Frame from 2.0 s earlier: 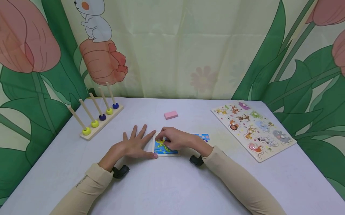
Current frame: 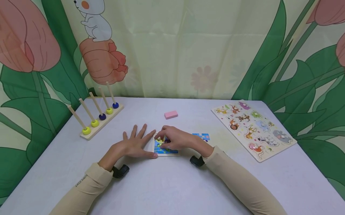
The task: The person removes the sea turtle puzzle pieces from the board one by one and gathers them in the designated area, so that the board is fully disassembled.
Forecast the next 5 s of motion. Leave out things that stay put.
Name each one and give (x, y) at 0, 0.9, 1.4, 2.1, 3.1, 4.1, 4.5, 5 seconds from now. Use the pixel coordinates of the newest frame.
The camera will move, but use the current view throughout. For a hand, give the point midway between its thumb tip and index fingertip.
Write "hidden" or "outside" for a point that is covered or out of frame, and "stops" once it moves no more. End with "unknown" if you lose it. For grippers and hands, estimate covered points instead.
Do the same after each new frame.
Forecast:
blue and yellow turtle-neck puzzle piece: (161, 143) (169, 143) (181, 142) (188, 145) stops
right hand: (159, 145) (170, 145) (180, 145) (188, 148) (188, 149) (182, 145) (173, 143) (170, 142)

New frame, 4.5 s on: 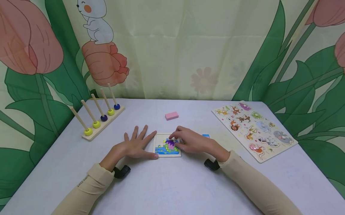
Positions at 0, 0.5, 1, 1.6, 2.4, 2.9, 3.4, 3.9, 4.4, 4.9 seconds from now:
purple and yellow turtle-body puzzle piece: (168, 145) (168, 144) (168, 144) (168, 144) (169, 143) (169, 143) (172, 144) (186, 143) (196, 145) (198, 145)
right hand: (173, 143) (170, 143) (170, 143) (170, 143) (168, 144) (169, 144) (173, 144) (189, 145) (200, 146) (201, 147)

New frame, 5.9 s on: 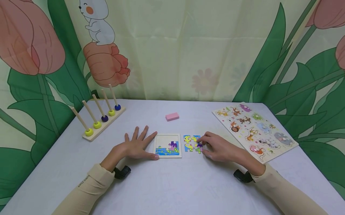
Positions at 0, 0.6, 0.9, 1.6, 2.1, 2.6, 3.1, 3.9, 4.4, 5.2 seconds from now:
purple and blue turtle-shell puzzle piece: (174, 145) (174, 145) (174, 145) (174, 145) (174, 145) (174, 144) (174, 144) (174, 144) (180, 143) (199, 146)
right hand: (201, 148) (194, 148) (185, 147) (175, 147) (175, 147) (175, 147) (174, 147) (175, 146) (181, 146) (201, 148)

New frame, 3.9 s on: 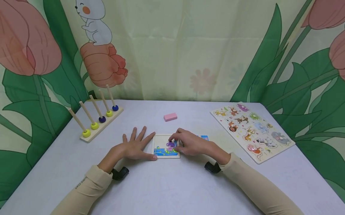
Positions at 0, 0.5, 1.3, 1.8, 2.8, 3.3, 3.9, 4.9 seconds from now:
purple and blue turtle-shell puzzle piece: (172, 145) (178, 144) (198, 146) (205, 147) stops
right hand: (173, 147) (179, 146) (200, 148) (208, 149) (208, 149) (208, 149) (205, 149) (169, 149)

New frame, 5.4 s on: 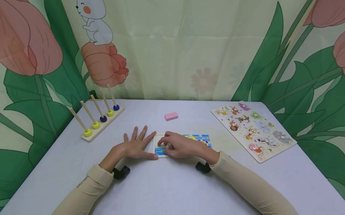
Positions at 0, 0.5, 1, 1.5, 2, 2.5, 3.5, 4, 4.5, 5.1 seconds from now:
blue water corner puzzle piece: (159, 151) (159, 151) (159, 151) (159, 150) (161, 150) (173, 150) (189, 157) stops
right hand: (163, 150) (162, 151) (162, 150) (161, 151) (163, 151) (176, 151) (192, 159) (192, 159) (192, 159) (187, 157)

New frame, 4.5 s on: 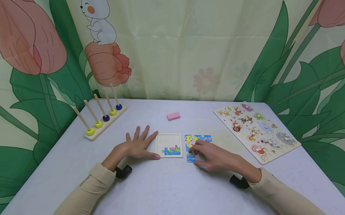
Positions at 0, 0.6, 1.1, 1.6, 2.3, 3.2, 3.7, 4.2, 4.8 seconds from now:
blue turtle-flipper edge puzzle piece: (168, 151) (168, 151) (168, 151) (168, 152) (169, 152) (168, 152) (168, 151) (174, 150) (192, 153)
right hand: (194, 159) (189, 157) (175, 150) (171, 152) (171, 152) (170, 152) (169, 153) (177, 150) (194, 154)

